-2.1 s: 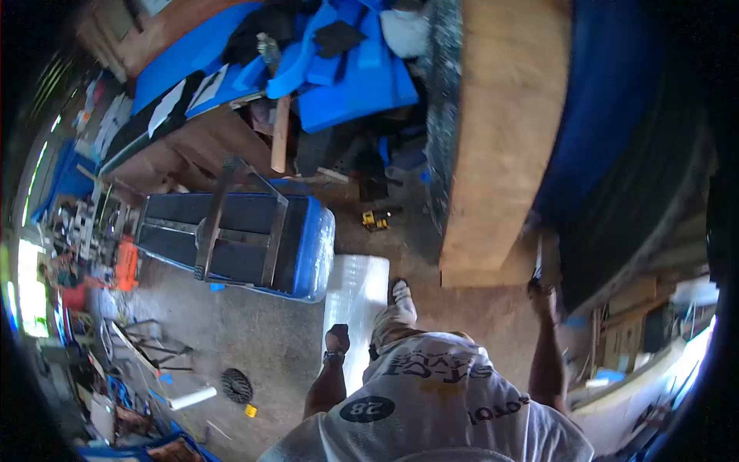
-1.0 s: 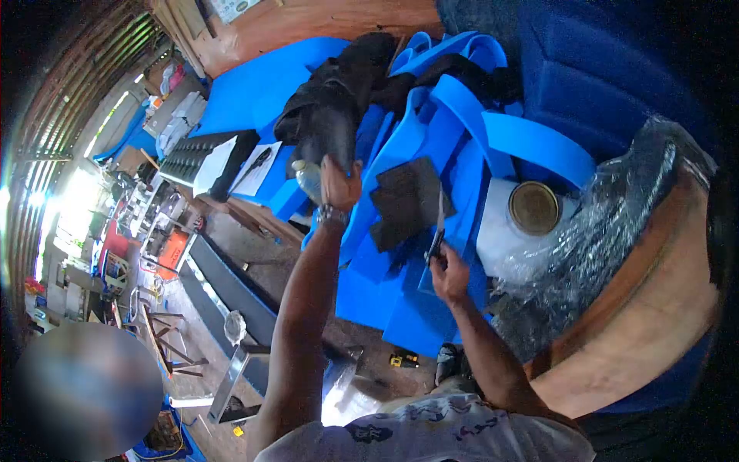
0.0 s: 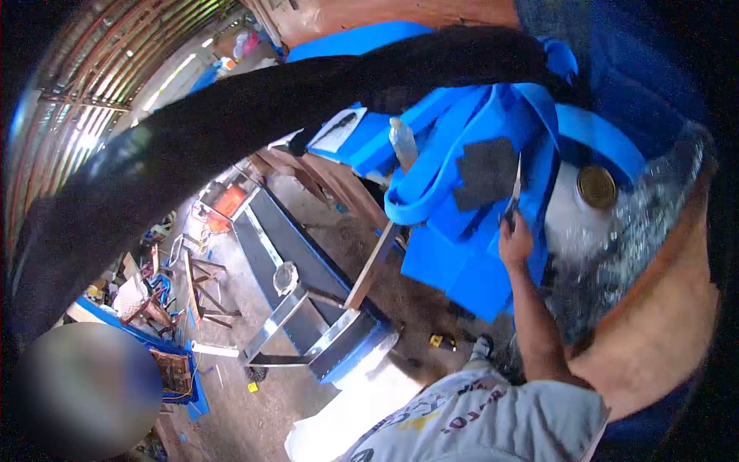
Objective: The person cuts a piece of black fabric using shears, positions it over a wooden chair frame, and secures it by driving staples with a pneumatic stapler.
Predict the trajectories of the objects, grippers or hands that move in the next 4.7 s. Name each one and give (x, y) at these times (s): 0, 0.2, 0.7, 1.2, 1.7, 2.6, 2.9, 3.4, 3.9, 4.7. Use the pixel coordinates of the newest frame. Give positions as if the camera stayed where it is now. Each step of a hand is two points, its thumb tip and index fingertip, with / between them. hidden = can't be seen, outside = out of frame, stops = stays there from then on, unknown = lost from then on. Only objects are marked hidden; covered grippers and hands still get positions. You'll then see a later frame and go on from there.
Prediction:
black-handled metal shears: (514, 202) (503, 225) (475, 285) (485, 192) (482, 176) (480, 180) (482, 179) (503, 175) (516, 223) (547, 160)
wide piece of black fabric: (425, 65) (425, 65) (425, 65) (425, 65) (428, 61) (435, 36) (427, 38) (416, 87) (482, 127) (478, 133)
long narrow strip of black fabric: (248, 115) (316, 295) (446, 311) (451, 293) (517, 178) stops
left hand: (530, 8)/outside (503, 164)/(531, 105) (356, 415)/(356, 407) (360, 331)/(363, 316) (408, 90)/(395, 81) outside outside (233, 14)/(229, 17) (349, 117)/(350, 123) (398, 133)/(390, 147)
right hand: (503, 221)/(514, 212) (498, 228)/(496, 227) (487, 282)/(461, 281) (474, 217)/(474, 208) (476, 191)/(477, 190) (472, 199)/(482, 187) (472, 195)/(480, 187) (491, 187)/(495, 178) (516, 225)/(516, 212) (527, 187)/(537, 164)

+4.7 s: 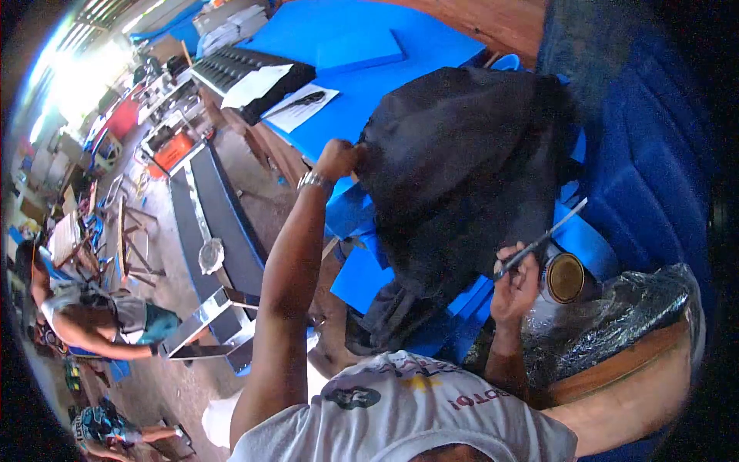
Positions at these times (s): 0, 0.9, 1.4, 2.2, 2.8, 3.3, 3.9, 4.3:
black-handled metal shears: (533, 246) (566, 264) (518, 246) (637, 66) (595, 67) (580, 76) (564, 87) (542, 58)
wide piece of black fabric: (462, 173) (481, 151) (447, 58) (479, 70) (444, 79) (445, 117) (469, 150) (449, 156)
left hand: (369, 146)/(354, 157) (522, 194)/(509, 179) outside unknown
right hand: (500, 266)/(521, 246) (537, 277)/(555, 266) (497, 278)/(514, 262) (646, 96)/(659, 91) (612, 77)/(611, 66) (631, 88)/(630, 91) (546, 91)/(554, 100) (526, 57)/(527, 67)

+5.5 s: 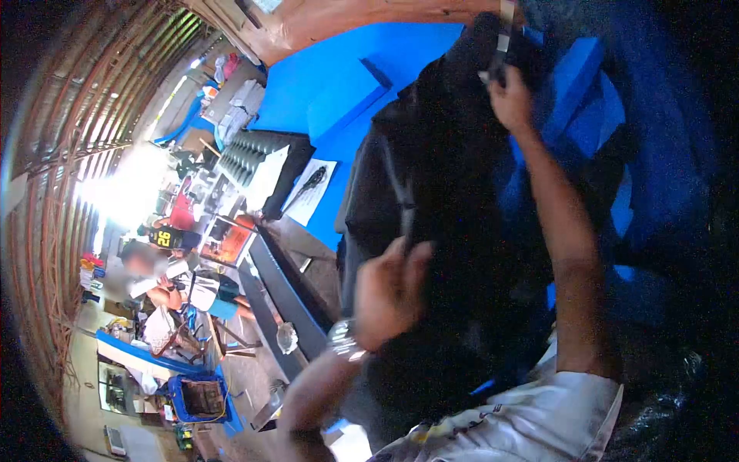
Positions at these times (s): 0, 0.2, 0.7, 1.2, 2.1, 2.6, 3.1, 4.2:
black-handled metal shears: (501, 53) (428, 50) (388, 103) (435, 74) (436, 62) (441, 74) (436, 74) (417, 72)
wide piece of black fabric: (433, 231) (437, 224) (436, 228) (362, 219) (390, 185) (437, 218) (426, 212) (398, 190)
left hand: (424, 250)/(422, 256) (475, 229)/(462, 244) (393, 215)/(397, 228) (233, 106)/(237, 82) (319, 46)/(316, 41) (392, 179)/(390, 170) (360, 136)/(341, 136) (325, 106)/(330, 91)
right hand: (488, 80)/(499, 65) (436, 74)/(438, 57) (394, 123)/(400, 111) (428, 85)/(429, 79) (430, 82)/(436, 75) (432, 92)/(438, 91) (431, 97)/(435, 87) (448, 59)/(429, 53)

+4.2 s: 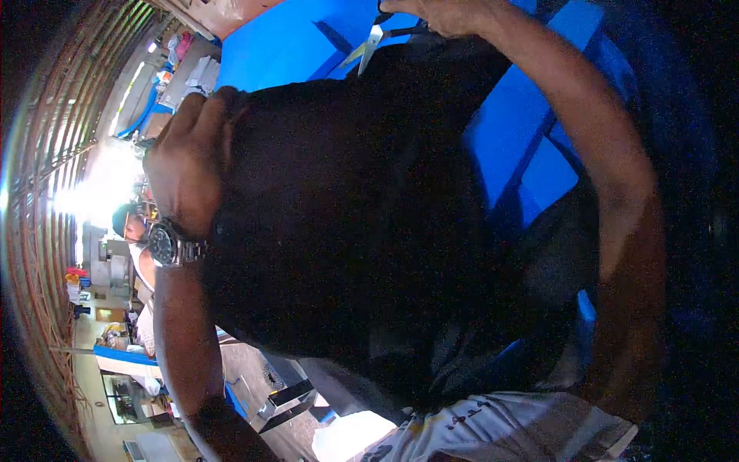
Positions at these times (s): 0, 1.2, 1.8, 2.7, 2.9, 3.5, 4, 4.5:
black-handled metal shears: (374, 35) (388, 53) (410, 54) (409, 42) (409, 39) hidden hidden (313, 449)
wide piece of black fabric: (346, 225) (406, 263) (320, 396) outside outside outside outside outside
left hand: (228, 115)/(231, 92) (308, 351)/(294, 341) outside/(287, 461) outside outside outside outside outside
right hand: (419, 16)/(391, 9) (408, 72)/(405, 53) (412, 67)/(418, 46) (421, 71)/(441, 65) (400, 65)/(429, 53) (270, 444)/(258, 436) (353, 447)/(354, 438) (320, 455)/(323, 451)

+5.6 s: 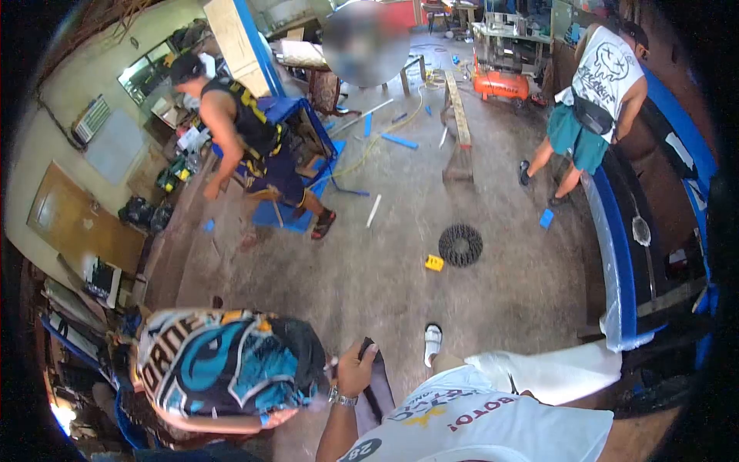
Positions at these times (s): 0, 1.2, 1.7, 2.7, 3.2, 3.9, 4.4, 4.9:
black-handled metal shears: hidden hidden (437, 70) (446, 22) (435, 13) (424, 5) (399, 9) (387, 16)
wide piece of black fabric: (373, 387) (361, 82) (378, 55) (414, 19) (421, 9) (421, 7) (404, 8) (384, 17)
left hand: (377, 346)/(372, 350) (361, 73)/(360, 77) (368, 52)/(368, 55) (409, 16)/(409, 18) (419, 7)/(419, 9) (418, 6)/(416, 8) (400, 7)/(400, 9) (385, 15)/(387, 17)
right hand: (507, 393)/(512, 397) (441, 162)/(449, 164) (433, 72)/(437, 73) (445, 25)/(447, 25) (456, 46)/(459, 48) (425, 6)/(425, 5) (406, 8)/(403, 8) (378, 13)/(375, 13)

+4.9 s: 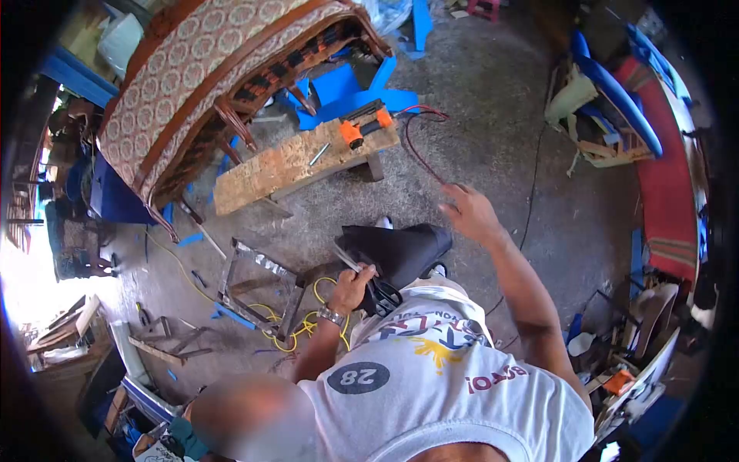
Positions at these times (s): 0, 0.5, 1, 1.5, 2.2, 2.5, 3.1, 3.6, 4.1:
black-handled metal shears: (369, 283) (350, 263) (353, 185) (572, 154) (678, 181) (691, 200) (696, 205) (705, 218) (709, 232)
wide piece of black fabric: (395, 254) (349, 194) (383, 161) (541, 175) (672, 194) (685, 210) (695, 219) (705, 220) (708, 237)
orange pneumatic stapler: (365, 126) (365, 125) (450, 160) (541, 325) (607, 291) (626, 286) (692, 256) (709, 255) (708, 259)
left hand: (372, 270)/(373, 276) (340, 238)/(348, 245) (355, 186)/(358, 192) (536, 140)/(537, 150) (679, 183)/(678, 183) (691, 201)/(691, 201) (697, 207)/(696, 207) (706, 221)/(705, 221) (709, 235)/(707, 233)
right hand: (445, 208)/(444, 189) (372, 134)/(365, 122) (454, 166)/(453, 157) (545, 313)/(540, 319) (613, 286)/(607, 287) (629, 283)/(625, 284) (691, 253)/(689, 256) (706, 254)/(707, 259) (704, 258)/(707, 259)

